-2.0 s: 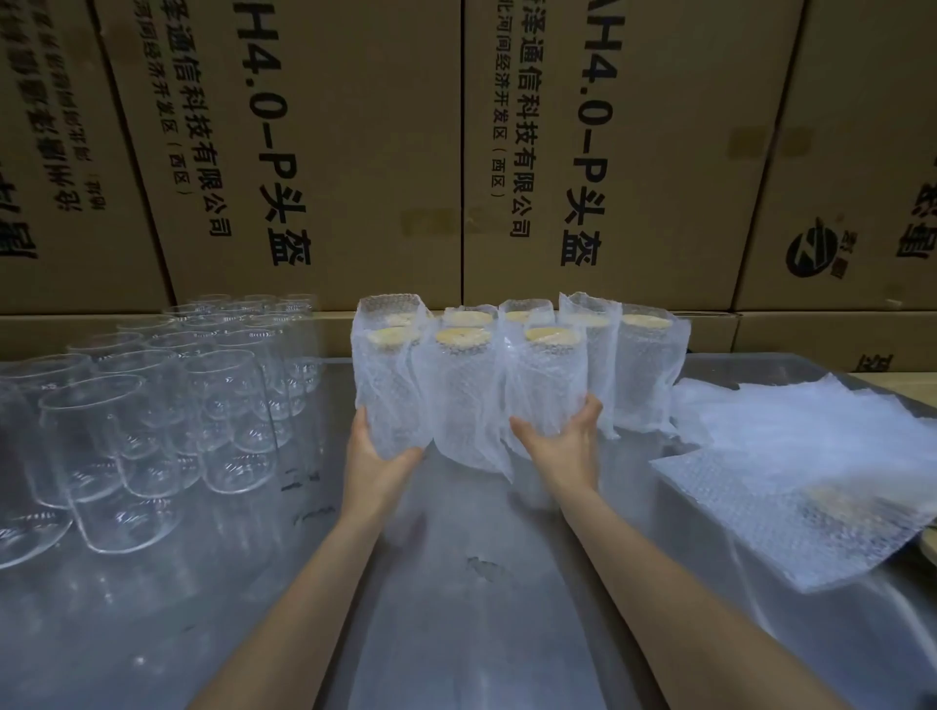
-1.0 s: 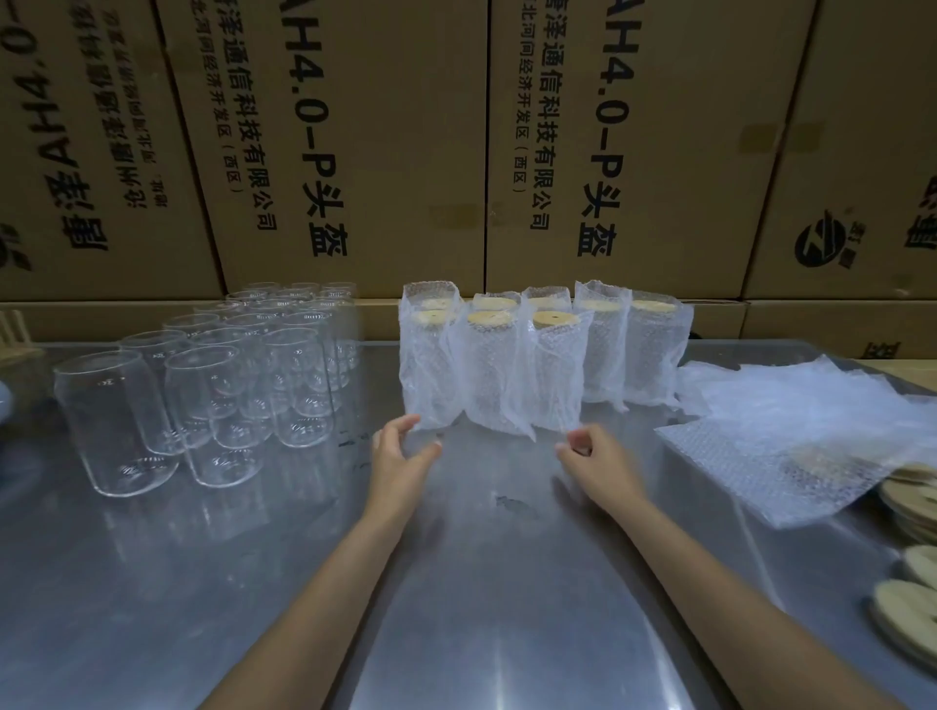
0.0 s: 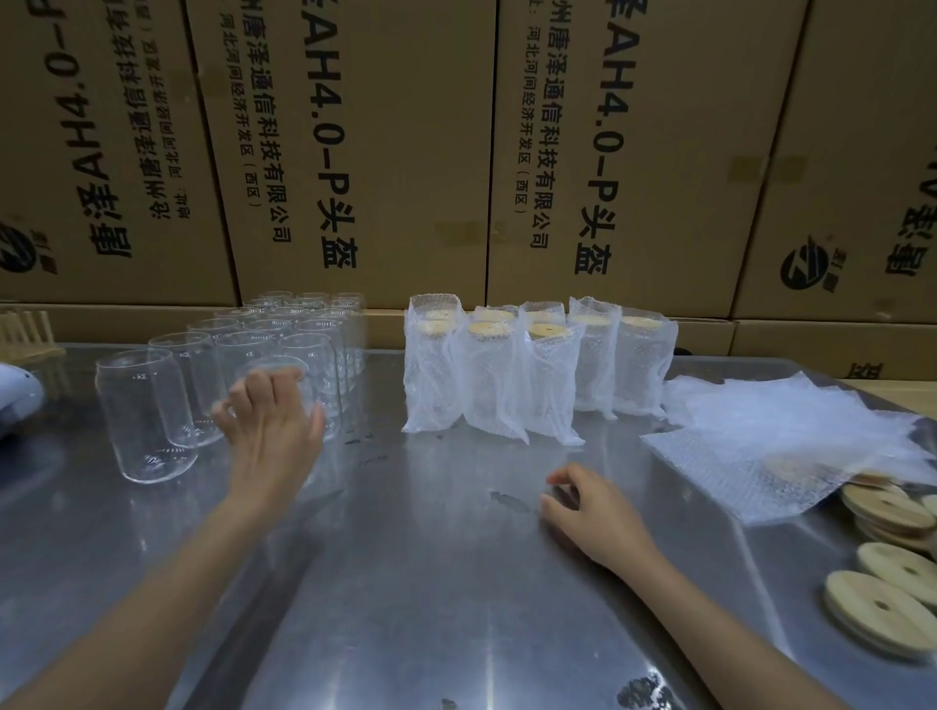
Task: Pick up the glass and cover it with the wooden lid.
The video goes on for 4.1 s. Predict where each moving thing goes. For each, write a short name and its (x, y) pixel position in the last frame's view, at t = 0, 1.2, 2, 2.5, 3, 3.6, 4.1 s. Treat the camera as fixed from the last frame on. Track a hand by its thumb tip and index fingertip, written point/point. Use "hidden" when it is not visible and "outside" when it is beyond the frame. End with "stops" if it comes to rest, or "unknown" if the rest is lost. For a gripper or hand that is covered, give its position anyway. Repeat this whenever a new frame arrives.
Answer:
clear drinking glass: (281, 403) (554, 474) (558, 479) (563, 477) (562, 476) (562, 484) (561, 484)
round wooden lid: (881, 610) (881, 610) (704, 526) (644, 515) (577, 382) (571, 405) (569, 406)
left hand: (311, 412)/(291, 379) (573, 517)/(533, 448) (584, 522)/(532, 448) stops
right hand: (541, 494)/(545, 482) (531, 557)/(574, 455) (601, 531)/(619, 480) (624, 519)/(640, 492) (554, 395)/(559, 368) (538, 431)/(557, 402) (536, 430)/(561, 413)

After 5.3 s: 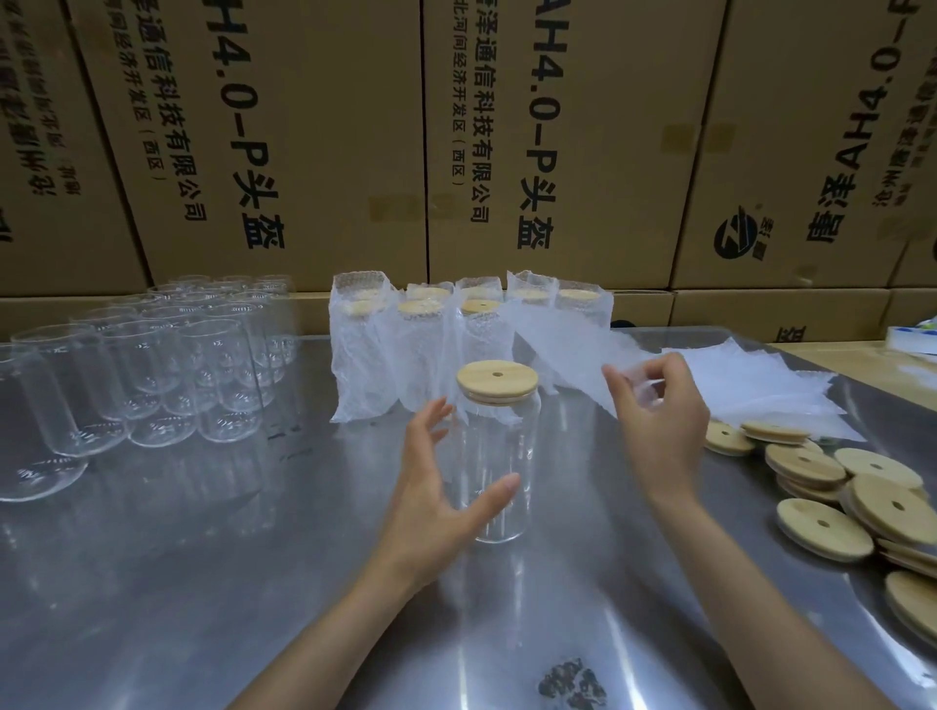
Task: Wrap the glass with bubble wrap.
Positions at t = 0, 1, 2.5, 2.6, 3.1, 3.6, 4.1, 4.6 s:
clear drinking glass: (496, 461) (521, 446) (499, 437) (496, 441) (490, 452) (485, 458) (438, 481) (435, 481)
round wooden lid: (498, 381) (532, 368) (585, 424) (577, 432) (571, 449) (557, 459) (497, 505) (491, 507)
bubble wrap pouch: (586, 351) (430, 446) (418, 419) (407, 412) (396, 438) (395, 435) (420, 464) (421, 469)
left hand: (520, 482)/(452, 394) (399, 451)/(404, 443) (417, 411)/(414, 428) (448, 423)/(440, 433) (449, 420)/(445, 445) (461, 465)/(462, 409) (422, 389)/(437, 358) (471, 387)/(448, 402)
right hand: (609, 364)/(631, 381) (490, 416)/(543, 347) (518, 445)/(572, 393) (510, 431)/(568, 406) (519, 441)/(555, 429) (491, 465)/(544, 434) (434, 532)/(487, 437) (433, 524)/(484, 435)

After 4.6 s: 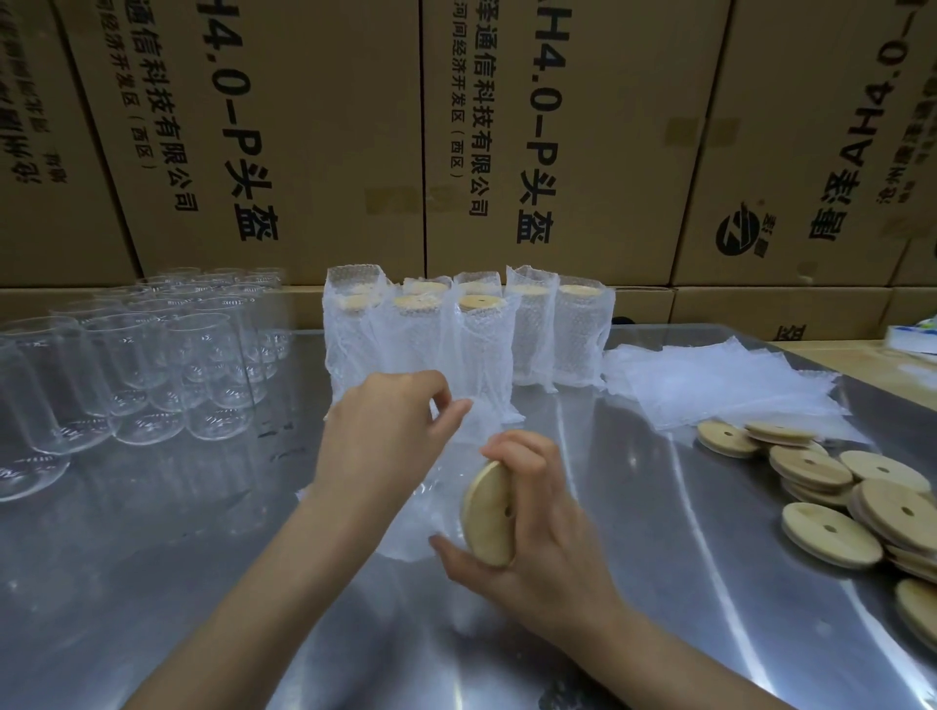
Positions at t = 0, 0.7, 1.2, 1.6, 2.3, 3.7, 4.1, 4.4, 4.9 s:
clear drinking glass: (432, 486) (472, 457) (487, 466) (472, 437) (531, 447) (602, 364) (552, 357) (537, 357) (537, 356)
round wooden lid: (490, 514) (568, 455) (575, 460) (543, 409) (600, 384) (629, 320) (558, 306) (537, 306) (537, 304)
bubble wrap pouch: (417, 476) (452, 463) (473, 478) (463, 445) (526, 451) (601, 368) (553, 361) (540, 361) (538, 360)
left hand: (470, 386)/(445, 402) (364, 386)/(389, 423) (441, 434)/(458, 447) (412, 414)/(436, 408) (535, 508)/(518, 445) (364, 399)/(305, 388) (376, 383)/(311, 363) (379, 388)/(334, 359) (372, 392)/(312, 366)
right hand: (429, 531)/(484, 438) (507, 452)/(545, 422) (532, 456)/(529, 426) (609, 394)/(613, 388) (573, 397)/(532, 389) (553, 384)/(632, 388) (521, 375)/(581, 347) (507, 378)/(568, 347) (508, 380)/(579, 350)

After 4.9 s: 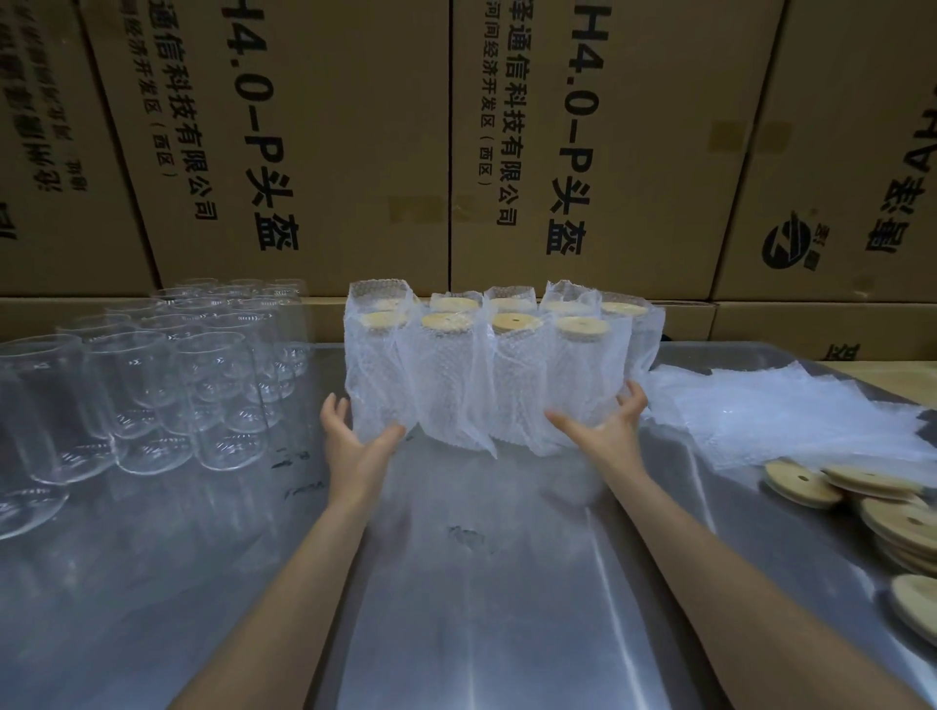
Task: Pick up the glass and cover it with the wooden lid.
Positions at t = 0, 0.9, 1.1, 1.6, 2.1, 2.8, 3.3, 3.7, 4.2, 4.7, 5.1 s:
clear drinking glass: (580, 384) (612, 390) stops
clear drinking glass: (18, 461) (18, 461) outside (173, 445) (552, 521) (543, 497) (551, 500) (552, 501) (557, 499) (558, 506) (555, 507)
round wooden lid: (801, 483) (801, 483) (801, 483) (801, 483) (801, 483) (792, 477) (779, 477) (719, 470) (567, 393) (557, 408) (557, 415)
bubble wrap pouch: (580, 386) (622, 398) stops
left hand: (396, 420)/(332, 390) (106, 455)/(50, 365) (73, 443)/outside (184, 483)/(196, 473) (582, 507)/(550, 409) (571, 542)/(528, 463) (586, 545)/(536, 470) (584, 546)/(543, 473) (596, 553)/(545, 475) stops
right hand: (546, 409)/(624, 375) (587, 516)/(590, 528) (588, 517)/(590, 529) (569, 534)/(570, 539) (510, 602)/(552, 477) (765, 494)/(816, 463) (792, 510)/(812, 478) (713, 480)/(715, 454) (564, 419)/(555, 376) (571, 430)/(546, 398) (545, 465)/(536, 409)

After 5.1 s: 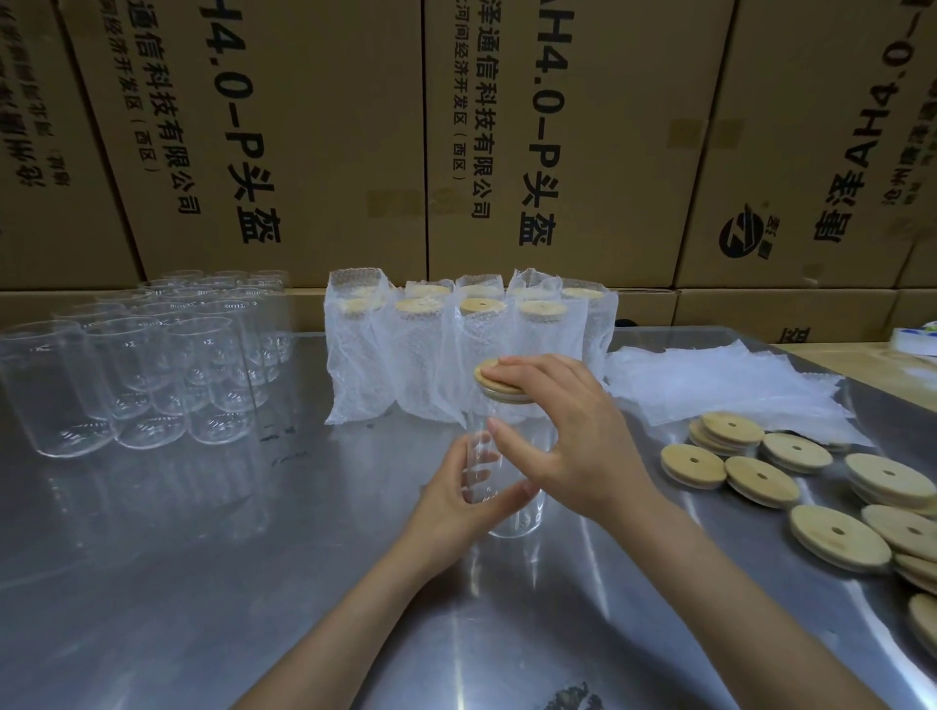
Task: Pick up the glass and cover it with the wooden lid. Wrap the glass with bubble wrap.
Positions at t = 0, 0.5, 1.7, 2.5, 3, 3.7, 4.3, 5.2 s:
clear drinking glass: (508, 460) (514, 457) (520, 460) (516, 475) (519, 452) (484, 446) (482, 436) (484, 449)
round wooden lid: (508, 381) (518, 377) (523, 378) (522, 376) (522, 374) (556, 387) (560, 425) (569, 441)
bubble wrap pouch: (717, 384) (717, 384) (679, 390) (504, 337) (397, 436) (386, 463) (407, 448) (471, 452)
left hand: (538, 488)/(502, 435) (539, 490)/(501, 435) (539, 493)/(505, 430) (464, 390)/(449, 327) (396, 451)/(398, 435) (423, 486)/(427, 506) (438, 406)/(440, 410) (423, 389)/(440, 412)
right hand: (493, 417)/(486, 372) (573, 397)/(574, 369) (651, 396)/(650, 405) (539, 392)/(536, 398) (496, 429)/(525, 360) (531, 406)/(528, 371) (509, 427)/(541, 415) (540, 423)/(527, 419)

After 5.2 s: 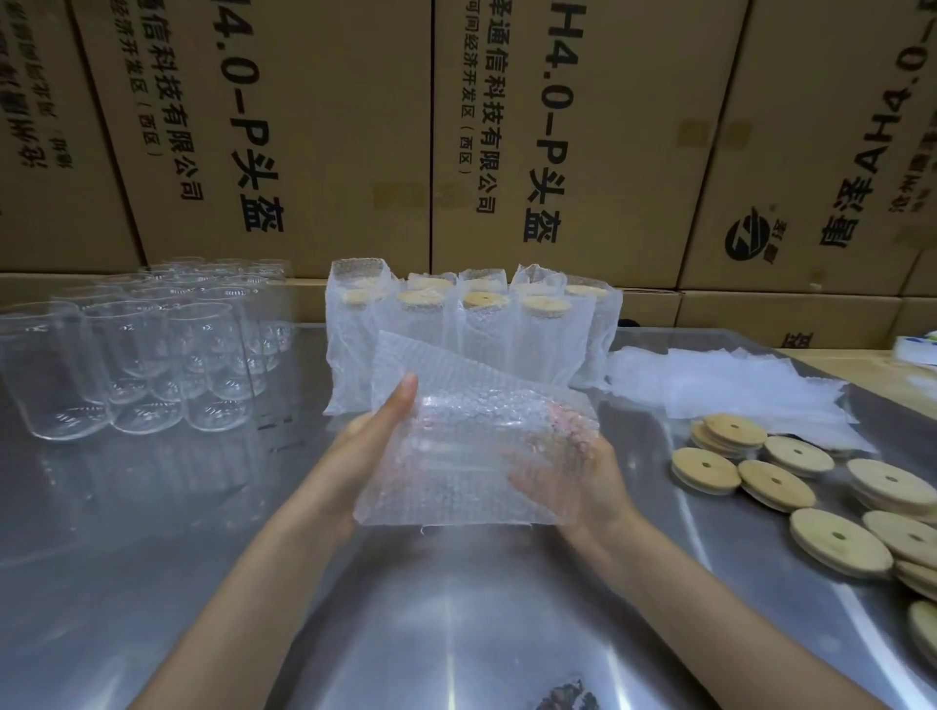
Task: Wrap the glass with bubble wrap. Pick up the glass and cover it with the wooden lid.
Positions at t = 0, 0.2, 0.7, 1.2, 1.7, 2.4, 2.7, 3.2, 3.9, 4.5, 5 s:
clear drinking glass: (483, 442) (486, 447) (440, 390) (518, 426) (543, 451) (503, 439) (639, 386) (651, 372) (599, 363) stops
round wooden lid: (571, 435) (568, 442) (483, 313) (596, 373) (581, 374) (504, 374) (682, 335) (673, 324) (603, 310) stops
bubble wrap pouch: (471, 444) (478, 449) (435, 396) (508, 434) (543, 459) (504, 442) (631, 389) (648, 374) (600, 365) stops
left hand: (424, 379)/(440, 404) (451, 410)/(438, 399) (387, 377)/(430, 372) (500, 432)/(488, 396) (553, 501)/(516, 394) (541, 476)/(434, 341) (434, 397)/(382, 359) (369, 401)/(308, 376) (405, 400)/(336, 357) (347, 410)/(316, 380) (258, 428)/(235, 360)
right hand: (541, 418)/(527, 414) (526, 421)/(526, 422) (560, 395)/(530, 396) (562, 374)/(520, 369) (547, 421)/(543, 366) (459, 495)/(480, 420) (579, 402)/(630, 386) (609, 378)/(671, 386) (560, 374)/(625, 359) (600, 402)/(640, 395) (511, 476)/(520, 486)

